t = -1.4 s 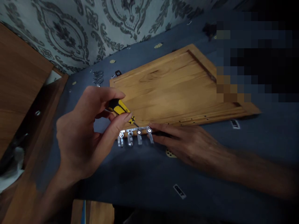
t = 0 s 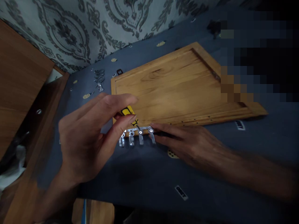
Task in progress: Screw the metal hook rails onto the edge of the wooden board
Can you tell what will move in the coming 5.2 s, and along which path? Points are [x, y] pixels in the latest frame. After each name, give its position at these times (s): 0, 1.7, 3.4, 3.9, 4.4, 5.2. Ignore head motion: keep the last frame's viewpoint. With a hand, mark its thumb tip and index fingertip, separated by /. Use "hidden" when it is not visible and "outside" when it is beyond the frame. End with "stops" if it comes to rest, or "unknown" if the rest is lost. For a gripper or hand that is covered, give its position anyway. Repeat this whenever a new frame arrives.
yellow and black screwdriver: [129, 115] hidden [97, 118] [116, 123] [126, 122] [127, 116]

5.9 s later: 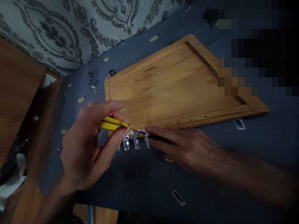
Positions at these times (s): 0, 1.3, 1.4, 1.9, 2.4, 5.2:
yellow and black screwdriver: [121, 125] [129, 130] [130, 133] [124, 126] [124, 125] [129, 130]
left hand: [124, 127]/[126, 102] [136, 133]/[139, 118] [137, 133]/[140, 118] [126, 129]/[116, 103] [125, 127]/[116, 103] [127, 134]/[135, 111]

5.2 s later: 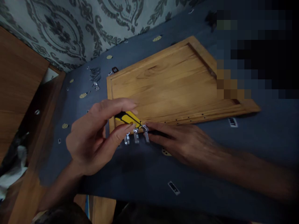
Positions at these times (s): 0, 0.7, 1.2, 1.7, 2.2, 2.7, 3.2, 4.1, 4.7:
yellow and black screwdriver: [133, 119] [125, 118] [128, 118] [129, 117] [127, 117] [126, 117] [127, 118] [128, 120] [128, 121]
left hand: [130, 125]/[141, 100] [128, 120]/[122, 95] [128, 119]/[124, 99] [129, 120]/[128, 98] [127, 119]/[126, 100] [128, 121]/[122, 100] [127, 120]/[125, 102] [130, 121]/[124, 113] [129, 122]/[121, 117]

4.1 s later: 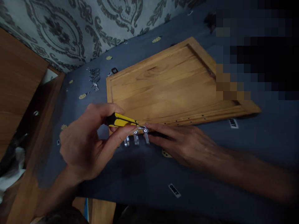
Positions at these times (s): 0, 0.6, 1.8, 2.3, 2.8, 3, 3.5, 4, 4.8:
yellow and black screwdriver: [127, 121] [127, 123] [125, 122] [127, 123] [128, 125] [128, 126] [129, 124] [127, 121] [115, 123]
left hand: [129, 122]/[124, 115] [129, 124]/[121, 119] [127, 124]/[122, 117] [129, 125]/[131, 122] [129, 126]/[123, 124] [133, 127]/[127, 125] [124, 121]/[128, 122] [129, 120]/[122, 120] [112, 121]/[105, 114]

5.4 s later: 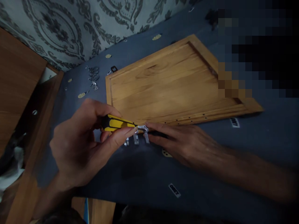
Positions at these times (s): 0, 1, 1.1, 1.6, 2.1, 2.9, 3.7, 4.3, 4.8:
yellow and black screwdriver: [123, 123] [127, 126] [126, 124] [128, 124] [117, 118] [127, 122] [126, 122] [122, 120] [125, 120]
left hand: [126, 125]/[121, 121] [128, 130]/[126, 116] [126, 130]/[124, 111] [124, 131]/[128, 113] [109, 123]/[106, 96] [125, 127]/[128, 106] [122, 127]/[118, 107] [117, 126]/[118, 105] [124, 124]/[128, 110]

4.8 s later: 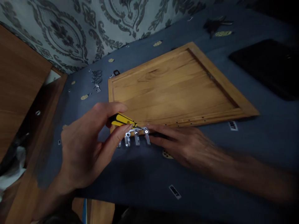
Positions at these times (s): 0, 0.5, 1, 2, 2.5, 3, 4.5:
yellow and black screwdriver: [128, 121] [117, 120] [126, 102] [133, 103] stops
silver metal hook: [98, 88] [98, 88] [98, 88] [98, 88] [94, 87] [86, 86] [168, 117]
left hand: [127, 125]/[132, 111] [116, 123]/[119, 108] [121, 98]/[116, 97] [94, 91]/[90, 87] [100, 84]/[96, 82] [107, 91]/[110, 86] [126, 102]/[126, 96]
right hand: [168, 139]/[146, 139] [173, 130]/[155, 130] [169, 123]/[155, 116] [181, 114]/[170, 105] [176, 117]/[168, 108] [193, 116]/[167, 116] [176, 127]/[172, 130]

